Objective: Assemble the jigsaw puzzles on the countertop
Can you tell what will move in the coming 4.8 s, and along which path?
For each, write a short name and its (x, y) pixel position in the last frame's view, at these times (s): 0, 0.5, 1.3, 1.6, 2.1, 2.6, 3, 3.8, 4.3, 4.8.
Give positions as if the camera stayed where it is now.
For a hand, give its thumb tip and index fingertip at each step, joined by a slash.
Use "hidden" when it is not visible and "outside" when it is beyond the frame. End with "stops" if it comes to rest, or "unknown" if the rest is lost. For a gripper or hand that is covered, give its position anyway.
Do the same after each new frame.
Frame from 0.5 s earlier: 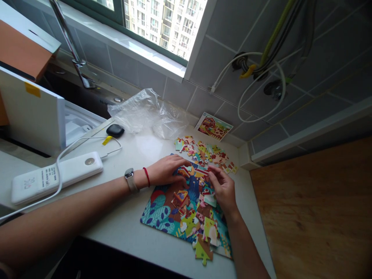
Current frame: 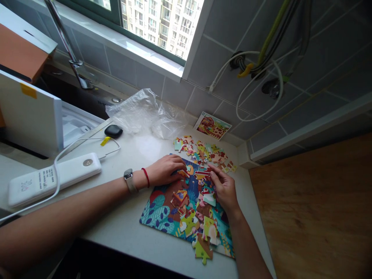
red and white striped puzzle piece: (202, 174) (199, 177) (195, 180) (197, 181) (193, 181) (189, 183) (184, 182) stops
left hand: (185, 177)/(187, 173) (185, 175)/(186, 172) (181, 172)/(185, 166) (184, 172)/(187, 167) (182, 166)/(187, 166) (183, 191)/(193, 177) (184, 188)/(191, 176) (183, 189)/(186, 180) (185, 181)/(188, 174) (185, 184)/(182, 178)
right hand: (210, 171)/(207, 165) (206, 173)/(202, 166) (203, 177)/(202, 175) (205, 177)/(203, 175) (202, 178)/(199, 176) (198, 180)/(194, 176) (192, 180)/(188, 177) (191, 181)/(187, 180) (198, 178)/(193, 176) (207, 174)/(203, 175)

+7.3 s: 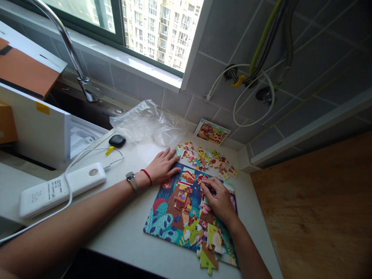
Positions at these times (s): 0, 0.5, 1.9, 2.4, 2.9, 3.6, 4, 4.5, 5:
white and brown patterned puzzle piece: hidden hidden (214, 167) (206, 173) (196, 189) (193, 188) (191, 171) (200, 176) (193, 184)
left hand: (181, 170)/(180, 159) (180, 169)/(180, 158) (180, 170)/(180, 158) (186, 175)/(189, 166) (190, 194)/(193, 190) (194, 192)/(196, 186) (193, 171)/(181, 175) (187, 205)/(195, 180) (182, 204)/(188, 187)
right hand: (203, 184)/(200, 182) (205, 172)/(205, 165) (208, 166)/(214, 166) (210, 173)/(211, 172) (198, 183)/(200, 182) (201, 184)/(202, 182) (202, 181)/(202, 176) (205, 177)/(202, 171) (198, 181)/(197, 183)

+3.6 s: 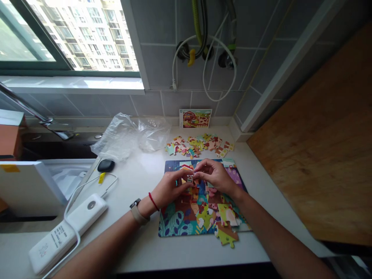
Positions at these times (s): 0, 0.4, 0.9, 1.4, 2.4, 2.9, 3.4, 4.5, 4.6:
white and brown patterned puzzle piece: (190, 179) (182, 165) (194, 165) (189, 175) (195, 181) stops
left hand: (193, 182)/(194, 176) (183, 164)/(176, 172) (193, 197)/(193, 170) (188, 197)/(190, 180) (190, 187)/(193, 177) (192, 191)/(195, 182) (192, 192)/(197, 183) (191, 184)/(194, 178) (192, 186)/(195, 180)
right hand: (195, 173)/(198, 170) (197, 169)/(196, 164) (198, 164)/(196, 160) (193, 171)/(194, 173) (195, 175)/(194, 174) (202, 170)/(198, 169) (199, 159)/(195, 153) (196, 158)/(198, 146) (193, 155)/(199, 145)

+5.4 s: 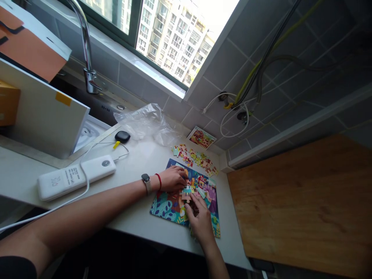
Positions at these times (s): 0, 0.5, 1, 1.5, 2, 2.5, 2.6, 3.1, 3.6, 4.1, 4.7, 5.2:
green and brown puzzle piece: (196, 232) (196, 232) (196, 232) (196, 232) (196, 232) (196, 232) (196, 232) (196, 232) (196, 232) (197, 228) (203, 221) hidden
multicolored puzzle piece: hidden hidden hidden hidden (187, 156) (200, 153) (204, 154) hidden hidden hidden hidden hidden
left hand: (184, 188)/(185, 187) (185, 188)/(185, 188) (183, 196)/(186, 192) (187, 193)/(190, 190) (186, 179)/(187, 180) (186, 178)/(186, 180) (186, 178)/(186, 180) (187, 176)/(186, 178) (183, 166)/(187, 170) (178, 156)/(183, 164) (181, 157)/(182, 164) (181, 171)/(182, 170)
right hand: (187, 203)/(188, 193) (189, 203)/(186, 194) (192, 204)/(189, 194) (206, 176)/(204, 172) (182, 161)/(183, 149) (198, 154)/(197, 147) (202, 156)/(200, 149) (187, 157)/(186, 151) (195, 191)/(192, 177) (196, 234)/(200, 210) (202, 224)/(203, 210) (174, 196)/(178, 188)

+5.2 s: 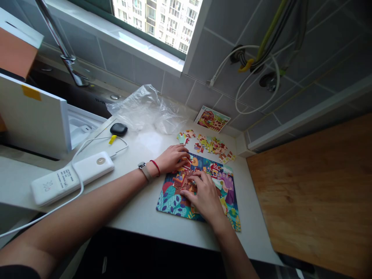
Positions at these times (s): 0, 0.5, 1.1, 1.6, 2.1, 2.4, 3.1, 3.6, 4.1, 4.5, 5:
left hand: (188, 160)/(190, 159) (188, 161)/(189, 160) (188, 160)/(190, 160) (186, 160)/(190, 161) (194, 178)/(197, 171) (196, 183)/(200, 175) (197, 159)/(199, 158) (196, 150)/(205, 147) (193, 144)/(196, 137) (188, 130)/(188, 131) (179, 144)/(188, 133)
right hand: (183, 188)/(186, 180) (184, 183)/(185, 173) (182, 185)/(180, 176) (206, 182)/(203, 176) (231, 178)/(227, 176) (233, 155)/(230, 156) (254, 156)/(238, 158) (258, 158)/(236, 160) (257, 158)/(236, 160) stops

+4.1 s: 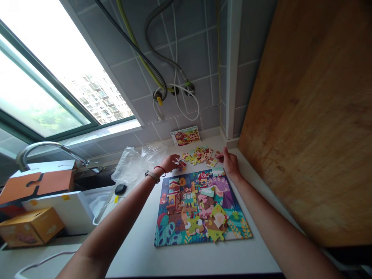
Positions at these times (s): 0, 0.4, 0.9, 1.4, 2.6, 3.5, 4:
pale blue and green puzzle piece: (168, 168) (168, 168) (167, 167) (159, 166) (164, 172) stops
red and white puzzle piece: hidden hidden hidden (168, 161) hidden (189, 180) (185, 182)
left hand: (179, 166)/(180, 158) (168, 158)/(171, 158) (168, 174)/(172, 159) (160, 163)/(162, 161) unknown
right hand: (225, 147)/(217, 159) (223, 147)/(217, 159) (223, 147)/(217, 159) (222, 147)/(217, 159) (221, 148)/(216, 159) (214, 151)/(214, 161) (212, 152)/(213, 161)

